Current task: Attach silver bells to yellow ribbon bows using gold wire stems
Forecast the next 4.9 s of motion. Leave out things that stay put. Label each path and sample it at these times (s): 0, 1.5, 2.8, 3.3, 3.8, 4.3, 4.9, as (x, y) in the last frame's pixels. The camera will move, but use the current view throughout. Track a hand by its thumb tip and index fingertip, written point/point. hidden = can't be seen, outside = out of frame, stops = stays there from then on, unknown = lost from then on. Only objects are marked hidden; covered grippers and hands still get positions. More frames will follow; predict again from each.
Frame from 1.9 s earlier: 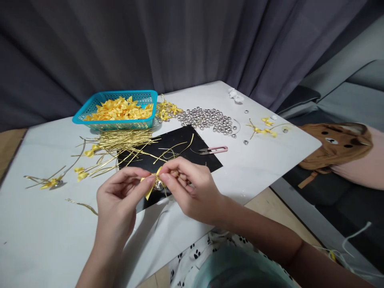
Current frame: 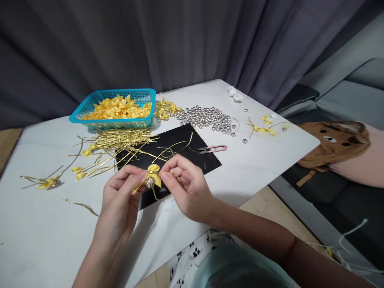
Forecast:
yellow ribbon bow with silver bell: (152, 177) (153, 179) (151, 177) (150, 178) (148, 177) (143, 174) (146, 174)
left hand: (149, 171)/(140, 175) (151, 173)/(142, 174) (153, 175)/(139, 179) (152, 175)/(136, 181) (149, 175)/(133, 178) (140, 170)/(131, 171) (141, 173)/(135, 169)
right hand: (159, 180)/(165, 178) (165, 177)/(167, 183) (159, 178)/(158, 179) (157, 178)/(156, 179) (156, 181)/(154, 182) (158, 180)/(157, 181) (157, 179)/(156, 180)

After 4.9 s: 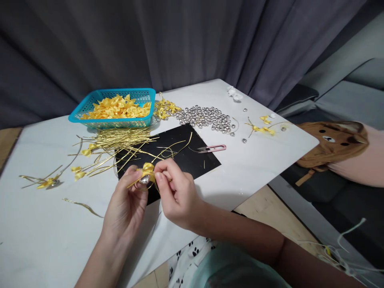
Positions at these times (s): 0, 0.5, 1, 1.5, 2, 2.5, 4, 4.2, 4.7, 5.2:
gold wire strand: (156, 188) (159, 188) (159, 187) (160, 187) (159, 189) (161, 188) (155, 178) stops
left hand: (141, 172)/(134, 169) (148, 170)/(132, 178) (150, 170)/(133, 180) (149, 167)/(130, 186) (146, 169)/(130, 183) (149, 168)/(126, 186) (147, 170)/(128, 186) stops

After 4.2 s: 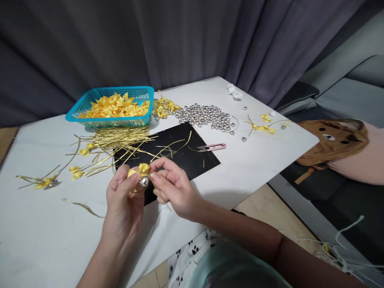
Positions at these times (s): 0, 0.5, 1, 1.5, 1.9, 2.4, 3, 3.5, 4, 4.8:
yellow ribbon bow with silver bell: (142, 174) (143, 174) (141, 175) (140, 175) (140, 176) (146, 177) (146, 177) (147, 175) (151, 174) (152, 173)
gold wire strand: (151, 178) (151, 177) (150, 177) (149, 177) (149, 178) (154, 179) (155, 181) (157, 178) (167, 174) (168, 159)
left hand: (145, 171)/(126, 185) (146, 171)/(125, 186) (145, 172)/(124, 185) (146, 172)/(123, 184) (146, 176)/(121, 185) (149, 176)/(121, 188) (148, 174)/(122, 188) (147, 173)/(124, 187) (152, 171)/(128, 182) (153, 171)/(132, 181)
right hand: (148, 175)/(152, 175) (150, 174)/(151, 175) (148, 174)/(150, 176) (149, 175)/(150, 176) (148, 176)/(149, 176) (152, 178)/(152, 179) (154, 185)/(150, 185) (160, 181)/(153, 189) (159, 170)/(156, 158) (179, 121)/(180, 131)

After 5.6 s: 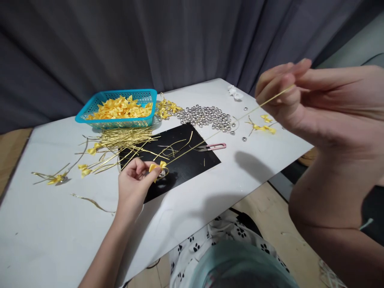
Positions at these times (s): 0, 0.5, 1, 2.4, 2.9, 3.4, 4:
gold wire strand: (219, 132) (227, 132) (176, 171) (204, 150) (202, 151) (195, 159) (189, 168)
right hand: (294, 105)/(308, 106) (307, 112)/(302, 105) (194, 126)/(207, 138) (345, 81)/(345, 119) (374, 79)/(365, 111) (308, 71)/(328, 121) (203, 136)/(202, 152)

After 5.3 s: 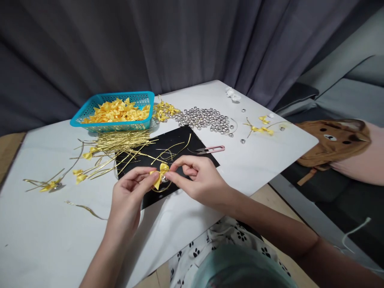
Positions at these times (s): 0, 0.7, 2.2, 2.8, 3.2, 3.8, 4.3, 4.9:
yellow ribbon bow with silver bell: (161, 173) (163, 174) (171, 179) (171, 169) (175, 161) (182, 153) (153, 183) (150, 172)
gold wire strand: (163, 189) (173, 187) (183, 184) (178, 187) (168, 173) (170, 169) (179, 170) (167, 174)
left hand: (160, 173)/(154, 170) (162, 172)/(154, 169) (168, 177)/(165, 179) (172, 178)/(167, 187) (166, 175)/(160, 189) (157, 170)/(156, 187) (147, 166)/(144, 177) (147, 164)/(146, 172)
right hand: (167, 176)/(172, 174) (174, 173)/(179, 176) (178, 158)/(179, 163) (168, 165)/(173, 169) (174, 159)/(182, 163) (182, 151)/(187, 156) (184, 151)/(187, 155) (171, 172)/(168, 168)

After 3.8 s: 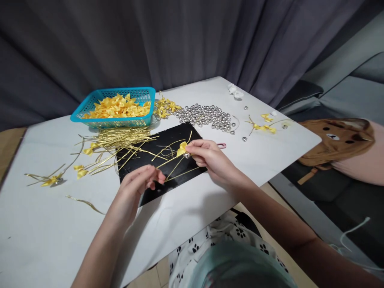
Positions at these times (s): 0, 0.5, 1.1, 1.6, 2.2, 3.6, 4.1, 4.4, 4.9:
yellow ribbon bow with silver bell: (183, 150) (154, 179) (150, 168) (149, 174) (152, 168) (141, 167) (145, 172) (154, 167) (157, 171)
gold wire strand: (171, 166) (179, 166) (167, 171) (144, 172) (162, 166) (177, 175) (176, 159) (174, 174) (154, 163)
left hand: (157, 166)/(156, 183) (147, 162)/(144, 173) (148, 160)/(146, 168) (140, 161)/(143, 165) (140, 157)/(141, 159) (142, 155)/(142, 159) (146, 163)/(141, 152) (151, 161)/(140, 149) (151, 163)/(146, 161)
right hand: (182, 147)/(188, 153) (185, 148)/(188, 152) (172, 168)/(168, 164) (149, 179)/(155, 169) (166, 165)/(167, 167) (226, 178)/(216, 188) (210, 146)/(207, 148) (196, 160)/(192, 156) (162, 173)/(162, 177)

